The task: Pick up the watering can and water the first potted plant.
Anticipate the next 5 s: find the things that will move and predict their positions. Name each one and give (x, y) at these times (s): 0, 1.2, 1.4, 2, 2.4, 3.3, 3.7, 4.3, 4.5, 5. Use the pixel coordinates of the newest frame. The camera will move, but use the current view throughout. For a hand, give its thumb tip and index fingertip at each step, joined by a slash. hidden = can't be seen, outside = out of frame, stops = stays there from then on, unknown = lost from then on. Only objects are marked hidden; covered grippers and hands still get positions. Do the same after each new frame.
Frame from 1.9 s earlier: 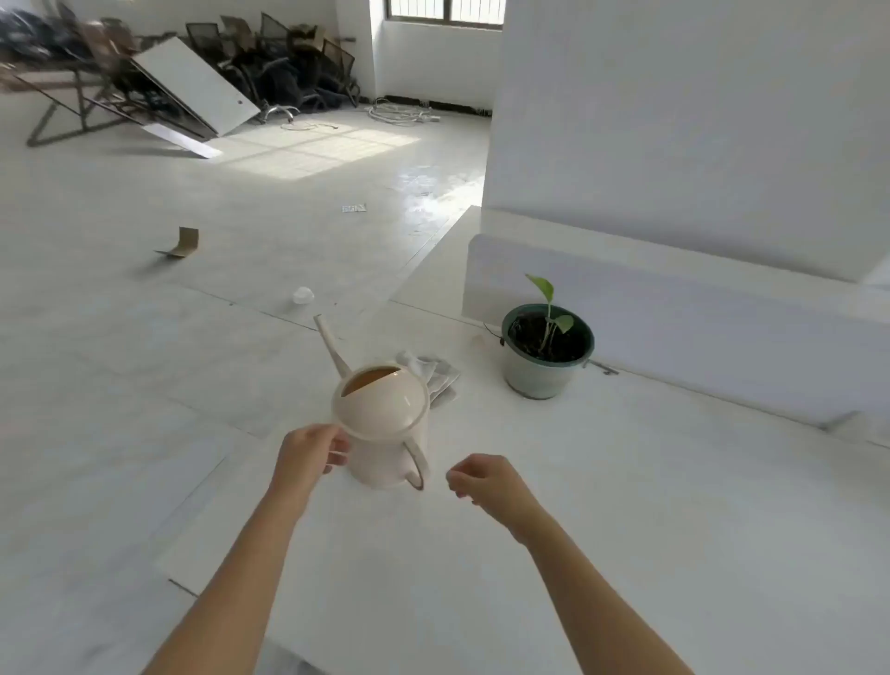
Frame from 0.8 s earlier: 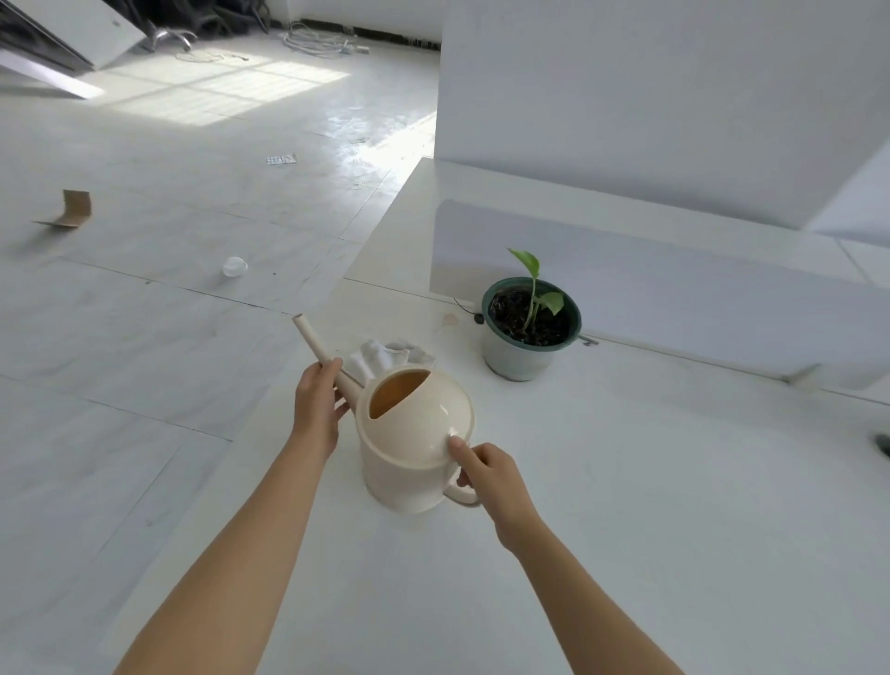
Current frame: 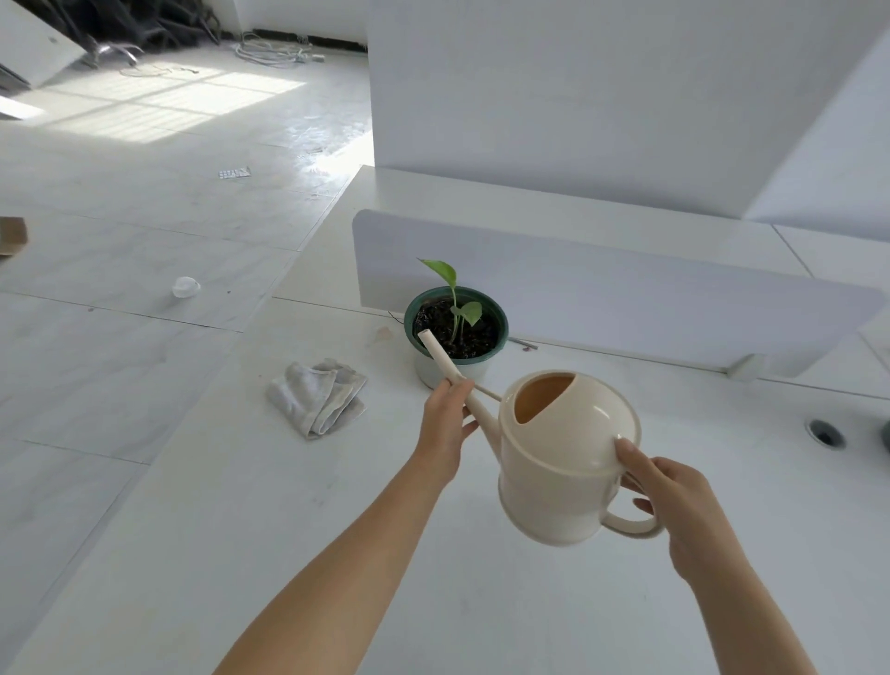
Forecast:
cream watering can: (565, 454) (606, 468) (591, 465) (608, 494) (613, 526) (399, 493) (281, 481) (254, 478) (251, 479) (243, 471)
left hand: (469, 384)/(477, 386) (523, 387)/(529, 399) (506, 385)/(513, 396) (519, 403)/(526, 414) (528, 422)/(538, 431) (298, 421)/(315, 415) (163, 419)/(179, 407) (150, 432)/(161, 425) (149, 432)/(162, 428) (335, 322)/(335, 326)
right hand: (608, 438)/(605, 476) (642, 446)/(664, 494) (628, 438)/(645, 492) (646, 469)/(657, 530) (697, 519)/(667, 561) (471, 465)/(464, 512) (349, 445)/(346, 492) (301, 463)/(317, 487) (300, 462)/(329, 487) (466, 382)/(464, 374)

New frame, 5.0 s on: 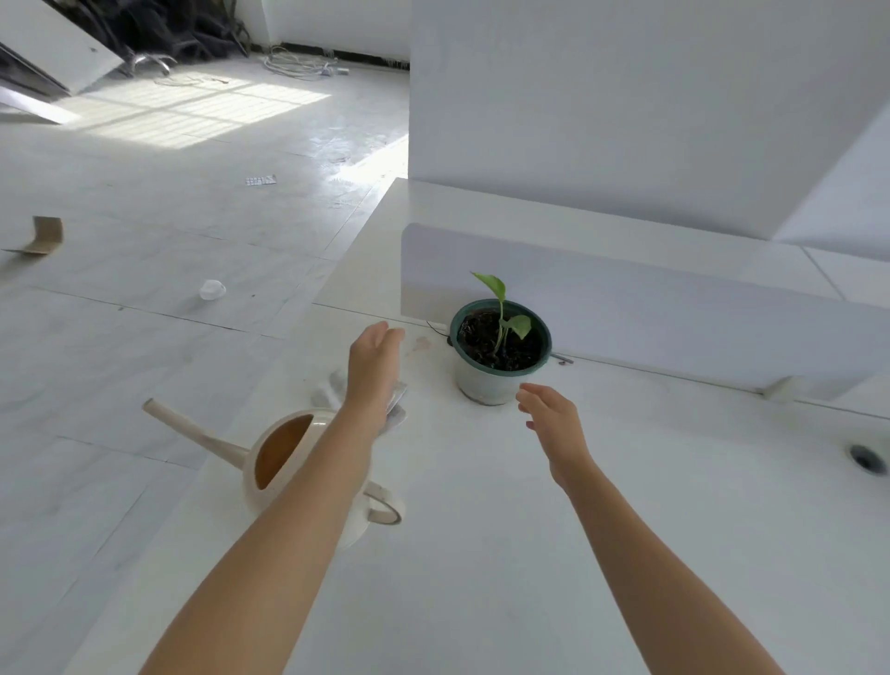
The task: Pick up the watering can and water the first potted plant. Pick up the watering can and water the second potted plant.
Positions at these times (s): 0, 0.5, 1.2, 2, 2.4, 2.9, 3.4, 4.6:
cream watering can: (306, 473) (306, 473) (306, 473) (306, 473) (313, 479) (333, 491) (608, 668) outside
left hand: (399, 331)/(401, 335) (447, 327)/(461, 324) (454, 324)/(476, 325) (219, 433)/(241, 421) (202, 434)/(180, 433) (261, 430)/(238, 407) (506, 514)/(482, 473) outside
right hand: (519, 393)/(514, 386) (545, 361)/(539, 342) (552, 348)/(538, 342) (426, 465)/(427, 444) (364, 472)/(365, 491) (372, 492)/(371, 492) outside unknown

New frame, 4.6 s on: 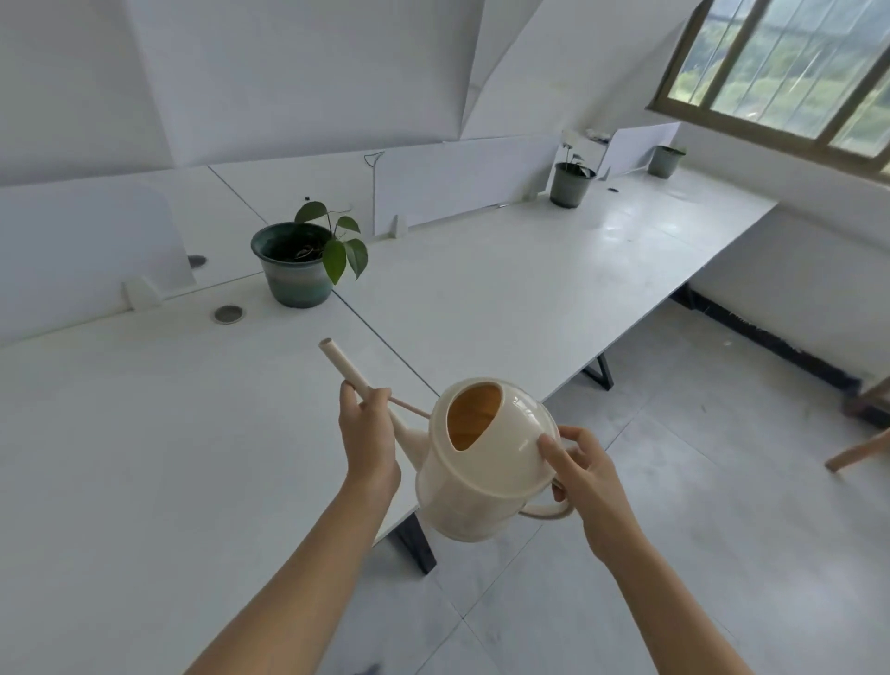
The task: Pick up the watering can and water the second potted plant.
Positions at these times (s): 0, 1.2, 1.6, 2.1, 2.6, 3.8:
cream watering can: (485, 457) (440, 293) (408, 282) (411, 281) (422, 277) (410, 273)
left hand: (383, 389)/(368, 372) (360, 270)/(344, 267) (338, 256)/(342, 251) (338, 261)/(347, 256) (350, 259)/(357, 255) (337, 255)/(343, 257)
right hand: (537, 431)/(534, 430) (461, 255)/(462, 260) (423, 246)/(429, 254) (422, 233)/(431, 245) (431, 223)/(440, 238) (417, 208)/(427, 226)

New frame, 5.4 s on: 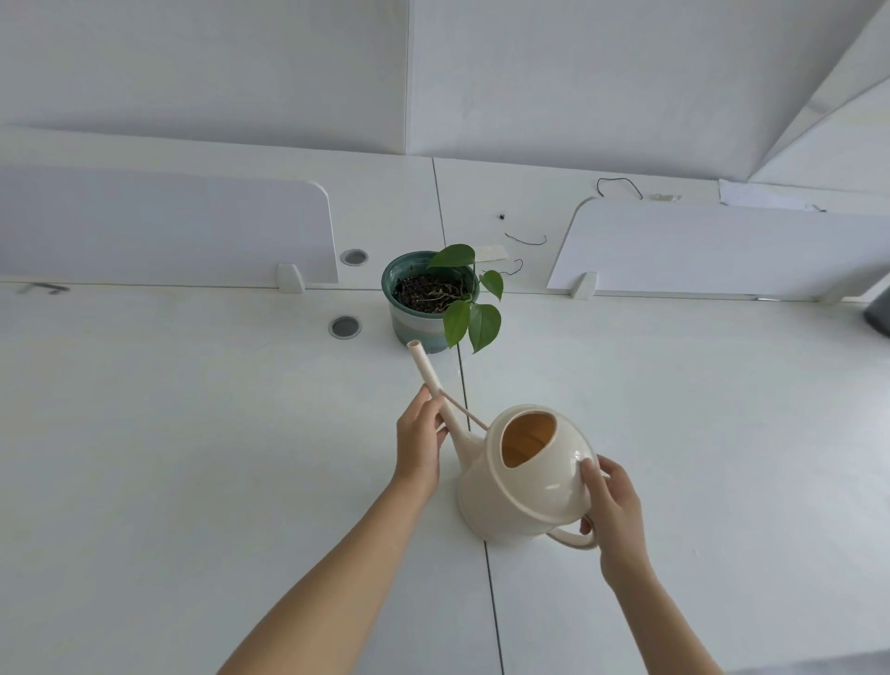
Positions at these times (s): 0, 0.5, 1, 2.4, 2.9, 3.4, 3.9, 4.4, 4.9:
cream watering can: (527, 473) (474, 470) (470, 476) (470, 476) (470, 476) (470, 476) (470, 476) (472, 475) (539, 504)
left hand: (442, 396)/(452, 385) (375, 421)/(384, 409) (333, 421)/(333, 401) (394, 303)/(405, 299) (404, 277)/(390, 285) (402, 301)/(393, 302) (296, 414)/(310, 404) (342, 402)/(348, 388) (436, 389)/(433, 374)
right hand: (575, 455)/(577, 457) (520, 455)/(518, 442) (558, 396)/(540, 402) (519, 263)/(474, 273) (513, 296)/(477, 291) (530, 283)/(509, 291) (560, 398)/(533, 405) (521, 472)/(510, 486) (601, 500)/(617, 551)

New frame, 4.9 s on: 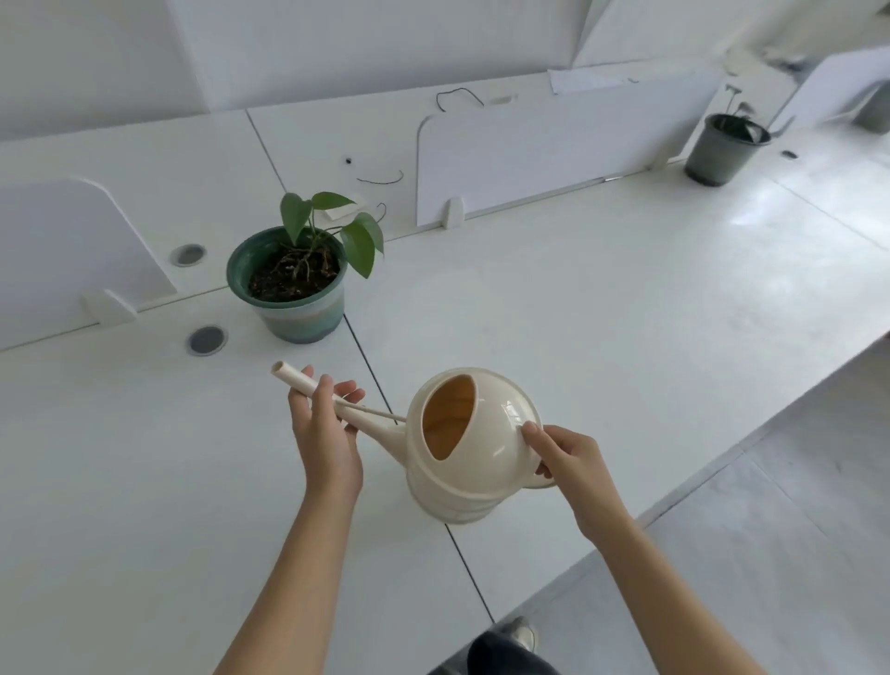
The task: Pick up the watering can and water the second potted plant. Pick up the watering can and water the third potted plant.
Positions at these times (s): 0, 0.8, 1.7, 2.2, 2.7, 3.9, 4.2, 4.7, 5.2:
cream watering can: (469, 444) outside outside outside outside (855, 169) (853, 168) (849, 164) (828, 171)
left hand: (324, 378)/(317, 363) (861, 418)/(840, 398) outside outside (889, 192)/(869, 186) (821, 138)/(832, 125) (822, 136)/(821, 130) (821, 128)/(815, 131) (799, 136)/(779, 140)
right hand: (518, 422)/(544, 461) outside outside outside outside outside outside outside outside

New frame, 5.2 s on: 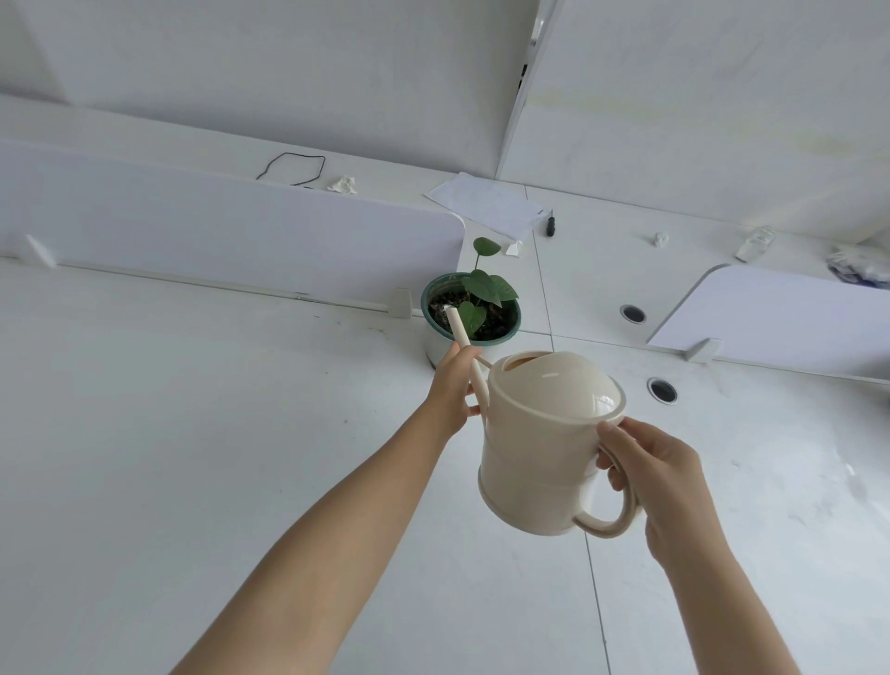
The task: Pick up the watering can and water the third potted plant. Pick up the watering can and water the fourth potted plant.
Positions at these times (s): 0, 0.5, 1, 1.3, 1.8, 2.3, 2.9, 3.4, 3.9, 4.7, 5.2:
cream watering can: (548, 440) (586, 492) (553, 533) (509, 522) (479, 514) (482, 525) (482, 525) (482, 525) (482, 525) (488, 524) (696, 674)
left hand: (482, 355)/(483, 349) (512, 391)/(503, 363) (472, 439)/(456, 401) (418, 445)/(399, 408) (382, 455)/(359, 419) (411, 368)/(398, 342) (435, 302)/(426, 302) (443, 293)/(426, 294) (337, 360)/(328, 337) (374, 436)/(384, 423) (591, 505)/(606, 485)
right hand: (599, 426)/(591, 440) (658, 500)/(650, 528) (629, 557)/(613, 558) (576, 544)/(563, 540) (549, 538)/(530, 511) (552, 400)/(543, 385) (517, 318)/(509, 311) (528, 313)/(506, 310) (559, 405)/(542, 404) (547, 532)/(560, 583) outside

